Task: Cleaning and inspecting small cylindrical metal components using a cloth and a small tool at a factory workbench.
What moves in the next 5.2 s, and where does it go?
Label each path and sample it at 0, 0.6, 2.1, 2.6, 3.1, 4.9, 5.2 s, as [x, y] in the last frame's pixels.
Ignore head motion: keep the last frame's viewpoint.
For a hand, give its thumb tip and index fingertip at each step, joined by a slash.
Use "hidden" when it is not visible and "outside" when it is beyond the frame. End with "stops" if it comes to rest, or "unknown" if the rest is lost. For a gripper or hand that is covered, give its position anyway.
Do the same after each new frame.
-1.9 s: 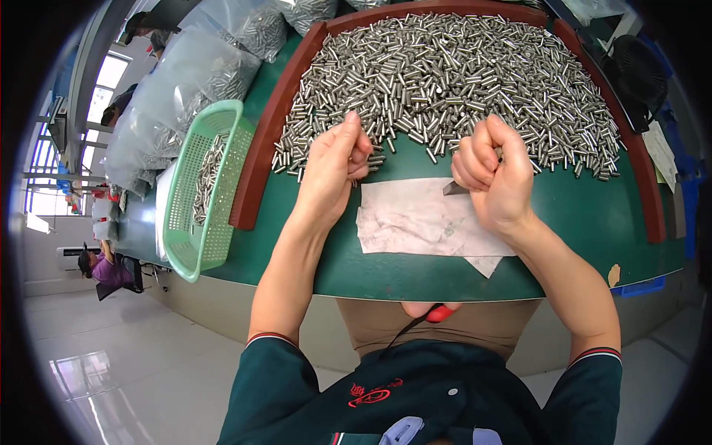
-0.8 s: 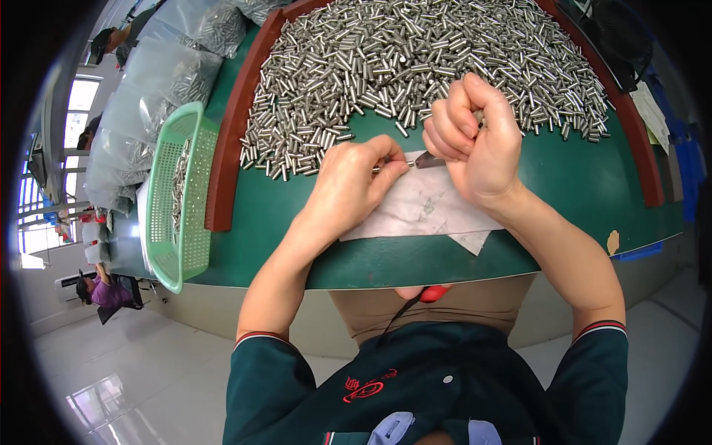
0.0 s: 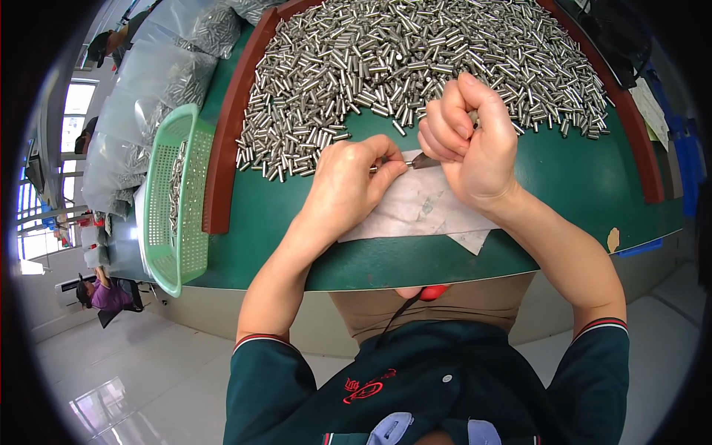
small steel pin: [405, 165] [408, 164] [381, 135] [402, 174] [405, 172] hidden hidden
left hand: [399, 166]/[389, 165] [400, 167]/[390, 165] [373, 129]/[386, 133] [403, 182]/[395, 171] [397, 177]/[387, 173] [346, 112]/[360, 127] [389, 137]/[389, 126]

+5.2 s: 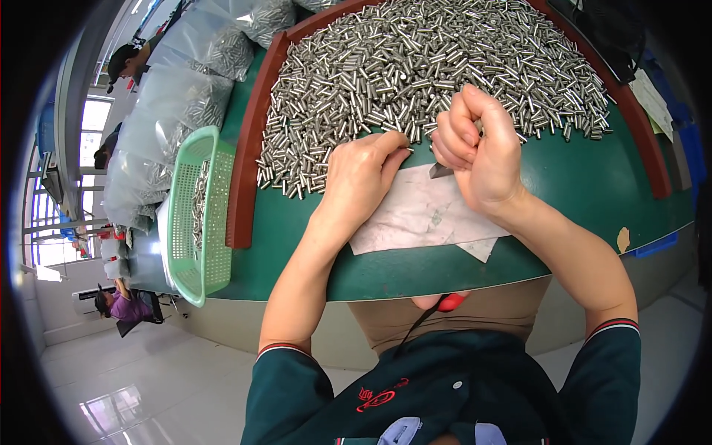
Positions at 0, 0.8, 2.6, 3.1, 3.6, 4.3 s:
small metal scraper blade: [439, 170] hidden [441, 173] [436, 177] [431, 182] [430, 187]
small steel pin: [407, 149] [383, 142] [392, 150] [416, 185] stops
left hand: [400, 154]/[400, 143] [373, 138]/[389, 139] [388, 155]/[386, 157] [407, 191]/[400, 191] stops

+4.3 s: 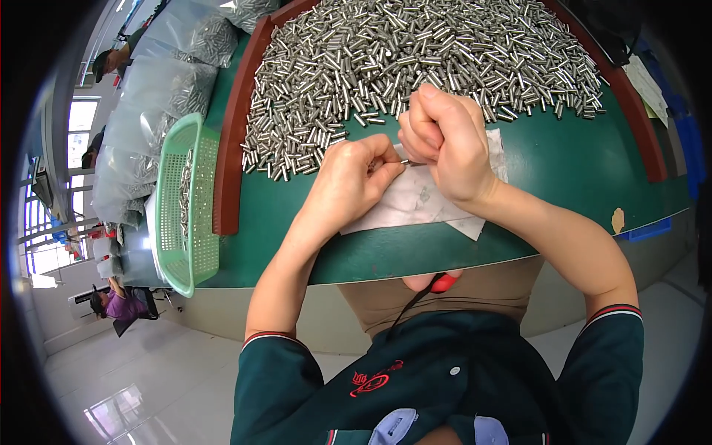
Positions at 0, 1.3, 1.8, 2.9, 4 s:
small steel pin: hidden [360, 121] [400, 162] [402, 163] [366, 126]
left hand: [394, 168]/[386, 166] [351, 123]/[351, 117] [386, 160]/[377, 157] [396, 166]/[384, 166] [354, 121]/[369, 127]

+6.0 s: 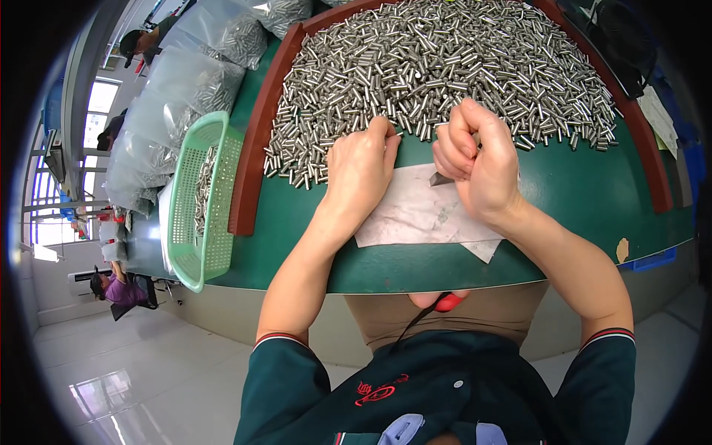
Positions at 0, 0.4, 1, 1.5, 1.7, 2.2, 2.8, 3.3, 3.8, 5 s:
small steel pin: [398, 133] [422, 179] [421, 179] [410, 165] [405, 159] [391, 143] hidden hidden hidden hidden
left hand: [395, 140]/[388, 136] [413, 182]/[406, 180] [414, 182]/[407, 180] [416, 182]/[407, 180] [417, 180]/[411, 176] [384, 139]/[390, 145] [256, 109]/[274, 110] [234, 126]/[226, 125] [357, 165]/[350, 157] [401, 162]/[407, 157]
right hand: [465, 100]/[475, 152] [476, 101]/[480, 149] [475, 101]/[476, 150] [451, 120]/[454, 171] [443, 114]/[449, 165] [458, 111]/[466, 160] [468, 106]/[474, 157] [464, 104]/[470, 155] unknown

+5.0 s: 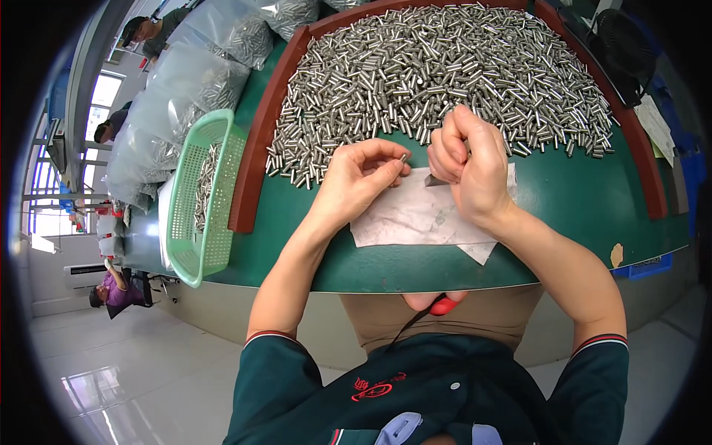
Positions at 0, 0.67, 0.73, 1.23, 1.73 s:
small steel pin: [403, 159] [418, 184] stops
left hand: [398, 165]/[404, 160] [409, 188]/[407, 185] stops

